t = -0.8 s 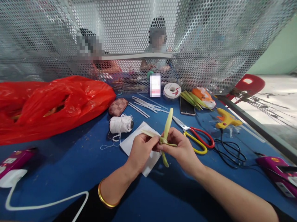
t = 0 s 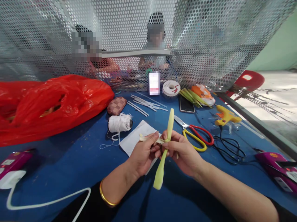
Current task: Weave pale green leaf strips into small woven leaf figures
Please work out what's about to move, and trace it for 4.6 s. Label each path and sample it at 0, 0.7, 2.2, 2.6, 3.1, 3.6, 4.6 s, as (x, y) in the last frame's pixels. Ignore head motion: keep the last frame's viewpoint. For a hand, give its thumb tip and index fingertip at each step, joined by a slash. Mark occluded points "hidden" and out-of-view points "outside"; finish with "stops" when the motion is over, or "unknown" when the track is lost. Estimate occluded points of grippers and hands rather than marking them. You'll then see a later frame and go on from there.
pale green woven leaf figure: (166, 142) (164, 140) (166, 144) (154, 130) (155, 131) (154, 131) (157, 137)
left hand: (162, 132)/(162, 140) (163, 131)/(161, 139) (171, 142)/(171, 151) (160, 132)/(159, 125) (162, 132)/(160, 125) (159, 132)/(158, 127) (164, 135)/(162, 137)
right hand: (162, 145)/(166, 140) (166, 132)/(164, 136) (165, 133)/(168, 139) (164, 131)/(163, 138) (159, 142)/(163, 156) (158, 149)/(162, 160) (164, 133)/(169, 142)

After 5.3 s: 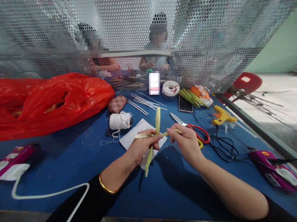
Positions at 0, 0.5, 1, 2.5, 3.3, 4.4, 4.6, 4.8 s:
pale green woven leaf figure: (157, 136) (161, 141) (164, 142) (156, 136) (164, 149) (169, 149) (163, 137) (160, 134)
left hand: (164, 135)/(160, 137) (165, 133)/(167, 140) (170, 143)/(166, 146) (163, 133)/(160, 136) (169, 149)/(165, 153) (172, 144)/(167, 152) (159, 128)/(164, 135) (161, 130)/(161, 132)
right hand: (167, 129)/(170, 138) (167, 125)/(166, 132) (164, 132)/(169, 140) (164, 134)/(169, 143) (160, 140)/(163, 142) (168, 129)/(167, 132) (174, 122)/(174, 130) (164, 134)/(169, 143)

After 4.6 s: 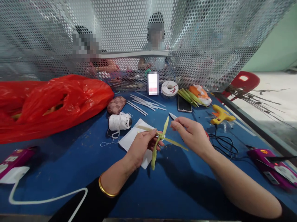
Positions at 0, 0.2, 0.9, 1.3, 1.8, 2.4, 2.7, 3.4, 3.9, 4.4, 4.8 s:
pale green woven leaf figure: (161, 137) (159, 134) (155, 132) (160, 134) (158, 133) (161, 132) (160, 137) (160, 134) (156, 132) stops
left hand: (158, 128)/(163, 135) (160, 130)/(160, 132) (160, 130)/(159, 128) (159, 134)/(160, 129) (155, 136)/(151, 139) (153, 127)/(161, 129) (165, 136)/(162, 141) (162, 131)/(161, 141) (156, 126)/(158, 136) (156, 126)/(157, 135) (159, 129)/(159, 137)
right hand: (173, 122)/(173, 130) (163, 134)/(168, 143) (163, 131)/(163, 134) (160, 135)/(160, 133) (162, 135)/(160, 123) (163, 133)/(163, 133) (160, 136)/(161, 138) (166, 127)/(167, 129) (163, 128)/(165, 131) stops

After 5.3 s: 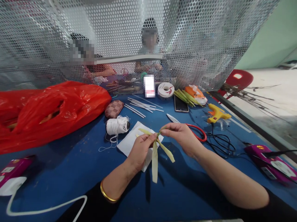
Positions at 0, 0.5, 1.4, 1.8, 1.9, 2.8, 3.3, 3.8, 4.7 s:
pale green woven leaf figure: (157, 137) (158, 140) (161, 143) (161, 145) (161, 145) (158, 144) (156, 145) (157, 144) (155, 136)
left hand: (158, 133)/(158, 142) (163, 137)/(160, 146) (164, 144)/(164, 143) (162, 145)/(161, 145) (161, 146)/(160, 146) (159, 136)/(159, 138) (158, 138)/(156, 137) (158, 137)/(157, 137) (157, 133)/(156, 133)
right hand: (160, 132)/(161, 133) (162, 132)/(166, 140) (160, 135)/(163, 139) (160, 140)/(164, 143) (160, 141)/(163, 144) (158, 135)/(162, 137) (157, 133)/(158, 137) (157, 132)/(159, 136) (155, 139)/(156, 138)

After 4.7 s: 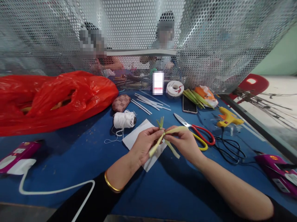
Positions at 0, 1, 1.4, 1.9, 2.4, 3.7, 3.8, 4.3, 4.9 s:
pale green woven leaf figure: (163, 133) (166, 137) (170, 135) (168, 140) (161, 129) (160, 132) (161, 133) (163, 133) (162, 135)
left hand: (165, 131)/(163, 131) (169, 132)/(161, 131) (174, 138)/(173, 141) (175, 146)/(171, 151) (168, 133)/(166, 130) (166, 130)/(168, 132) (166, 129)/(167, 132) (170, 132)/(171, 132) (164, 128)/(165, 131)
right hand: (163, 136)/(164, 135) (167, 135)/(166, 136) (168, 134)/(168, 136) (168, 137)/(166, 138) (163, 133)/(160, 130) (163, 136)/(164, 147) (163, 136)/(164, 147) (164, 133)/(164, 146) (162, 135)/(163, 149)

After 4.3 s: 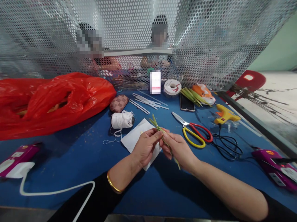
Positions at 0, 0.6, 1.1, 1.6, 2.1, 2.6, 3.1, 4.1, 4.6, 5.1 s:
pale green woven leaf figure: (160, 132) (159, 134) (159, 133) (160, 133) (155, 131) (160, 132) (166, 131) (164, 137) (166, 141) (168, 142)
left hand: (166, 131)/(168, 131) (161, 127)/(162, 130) (156, 123)/(163, 127) (162, 128)/(167, 133) (153, 124)/(158, 129) (158, 130)/(162, 136) (152, 124)/(159, 132) (165, 131)/(167, 138) (172, 141)/(169, 143) (168, 141)/(171, 144)
right hand: (161, 132)/(161, 144) (159, 134)/(161, 148) (159, 135)/(162, 148) (158, 134)/(159, 147) (165, 131)/(161, 131) (167, 129)/(165, 132) (167, 129)/(166, 131) (165, 131)/(165, 133) (165, 131)/(166, 137) (174, 125)/(175, 130)

